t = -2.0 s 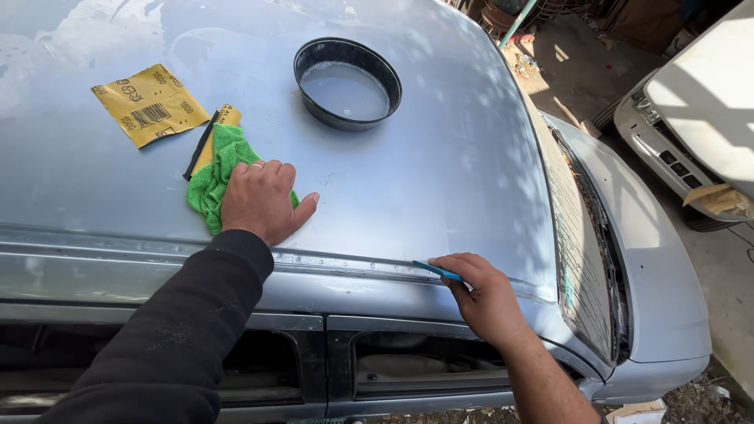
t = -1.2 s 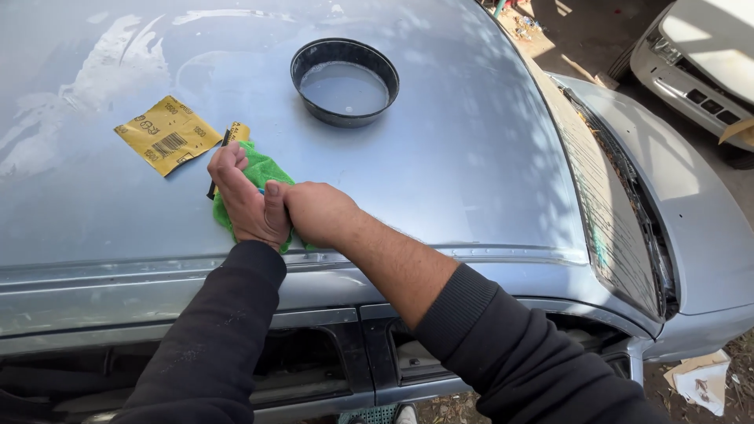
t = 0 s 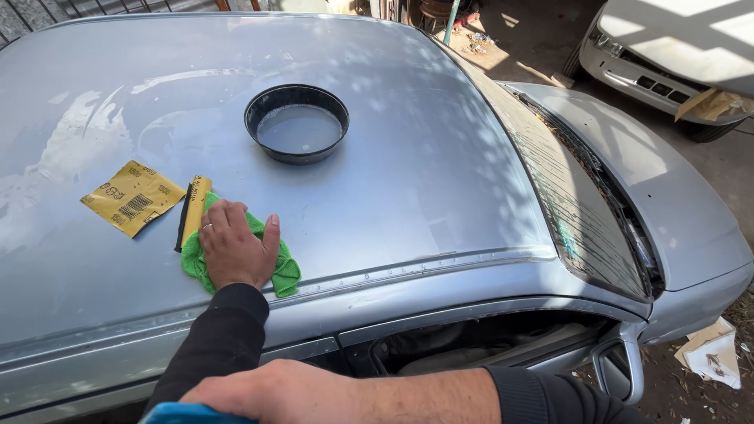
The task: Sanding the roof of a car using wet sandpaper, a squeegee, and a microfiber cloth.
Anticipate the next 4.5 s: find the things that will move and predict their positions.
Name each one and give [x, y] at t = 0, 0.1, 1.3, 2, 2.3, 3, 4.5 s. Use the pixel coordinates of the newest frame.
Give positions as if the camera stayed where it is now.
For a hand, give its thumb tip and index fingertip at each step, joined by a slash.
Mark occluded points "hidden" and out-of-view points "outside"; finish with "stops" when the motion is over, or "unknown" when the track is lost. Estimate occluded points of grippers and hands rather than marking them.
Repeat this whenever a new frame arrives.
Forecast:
blue squeegee: [194, 416] [232, 360] [399, 115] [425, 171] [364, 89] [383, 264] [335, 238]
left hand: [277, 218]/[244, 210] [276, 217]/[244, 210] [278, 209]/[246, 206] [276, 211]/[242, 210] [277, 215]/[242, 211] [273, 213]/[234, 210] [271, 204]/[238, 201]
right hand: outside/[208, 405] outside/[234, 416] [416, 116]/[399, 112] [437, 177]/[423, 167] [381, 94]/[366, 87] [404, 263]/[376, 258] [344, 253]/[340, 233]

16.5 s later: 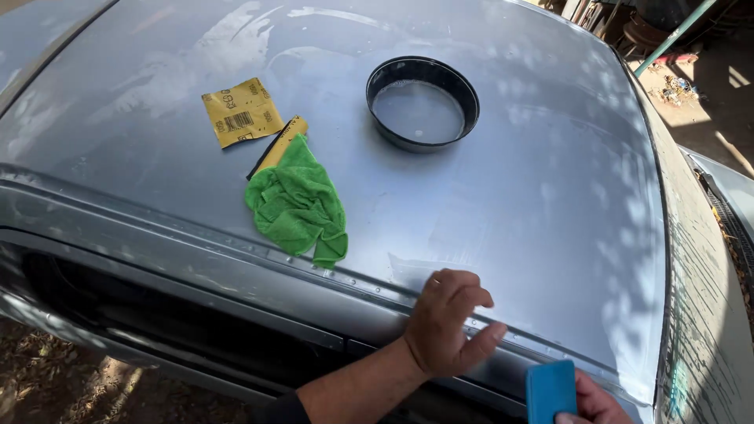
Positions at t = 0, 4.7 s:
folded yellow sandpaper: [277, 147] outside
left hand: [502, 334]/[488, 309] outside

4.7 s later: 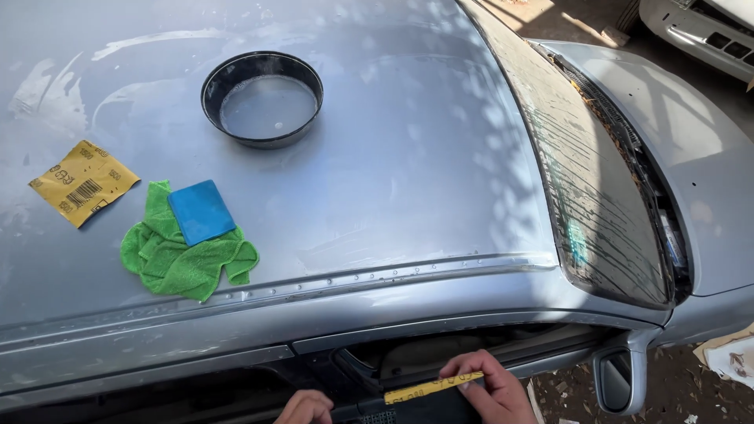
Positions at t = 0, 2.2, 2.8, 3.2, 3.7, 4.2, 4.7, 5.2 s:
folded yellow sandpaper: [434, 387] hidden [415, 206] [434, 196] [448, 179] [461, 155] [467, 183] [442, 184]
left hand: [342, 404]/[336, 406] [240, 245]/[197, 210] [243, 246]/[205, 208] [244, 248]/[205, 218] [243, 247]/[202, 208] [246, 247]/[203, 210] [250, 244]/[204, 209] [256, 244]/[210, 211]

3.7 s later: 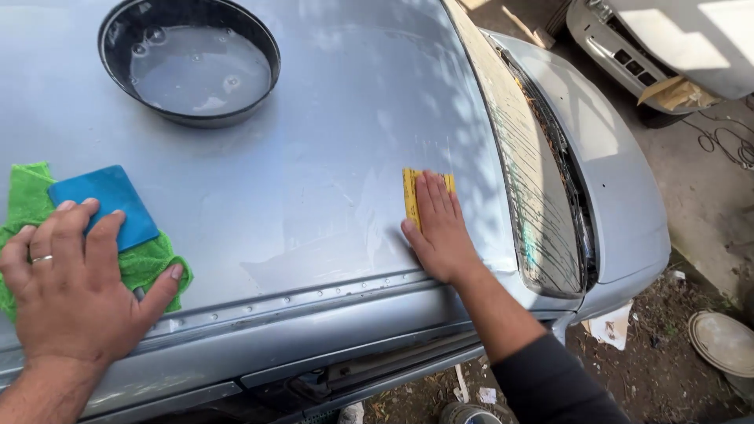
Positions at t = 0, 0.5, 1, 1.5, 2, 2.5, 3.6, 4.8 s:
folded yellow sandpaper: [429, 203] [443, 176] [447, 208] [424, 209] [456, 206] [365, 225] [397, 224] [302, 237]
left hand: [171, 274]/[111, 222] [176, 274]/[113, 225] [183, 271]/[115, 224] [191, 272]/[125, 226] [184, 273]/[117, 226] [179, 274]/[96, 227] [192, 272]/[102, 222] [197, 262]/[109, 213]
right hand: [407, 217]/[424, 175] [428, 191]/[436, 157] [426, 204]/[431, 167] [412, 211]/[408, 171] [466, 281]/[429, 220] [421, 312]/[360, 252] [442, 322]/[376, 260] [369, 338]/[300, 269]

